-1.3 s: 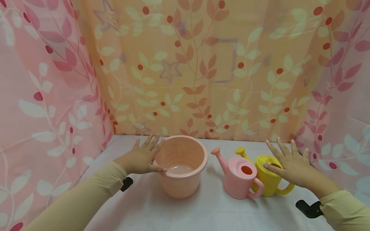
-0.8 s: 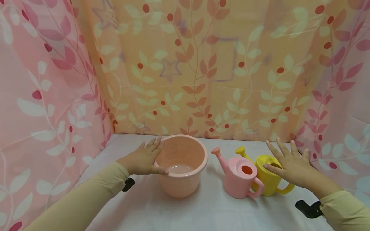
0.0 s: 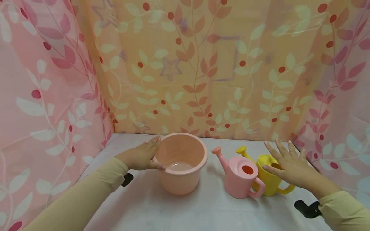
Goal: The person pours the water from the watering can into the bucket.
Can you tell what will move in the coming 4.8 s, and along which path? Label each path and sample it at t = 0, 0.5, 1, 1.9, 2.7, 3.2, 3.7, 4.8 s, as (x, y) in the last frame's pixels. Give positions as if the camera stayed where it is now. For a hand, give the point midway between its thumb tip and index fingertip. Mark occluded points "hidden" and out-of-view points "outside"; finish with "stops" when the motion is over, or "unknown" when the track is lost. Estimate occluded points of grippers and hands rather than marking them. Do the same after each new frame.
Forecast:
right hand: (265, 155) (265, 155) (264, 159) (264, 172) (258, 183) (255, 185) (255, 187) (248, 181)

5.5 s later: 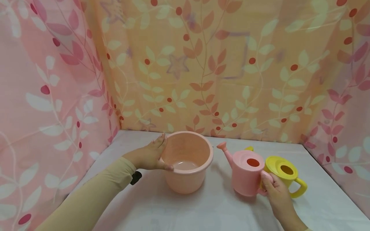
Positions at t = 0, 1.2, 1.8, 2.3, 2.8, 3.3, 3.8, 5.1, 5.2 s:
pink watering can: (247, 173) (255, 156) (253, 150) (247, 145) (241, 142) (237, 140) (232, 141) (228, 142) (228, 142)
right hand: (262, 179) (276, 158) (275, 149) (266, 138) (256, 132) (252, 131) (246, 132) (238, 132) (238, 132)

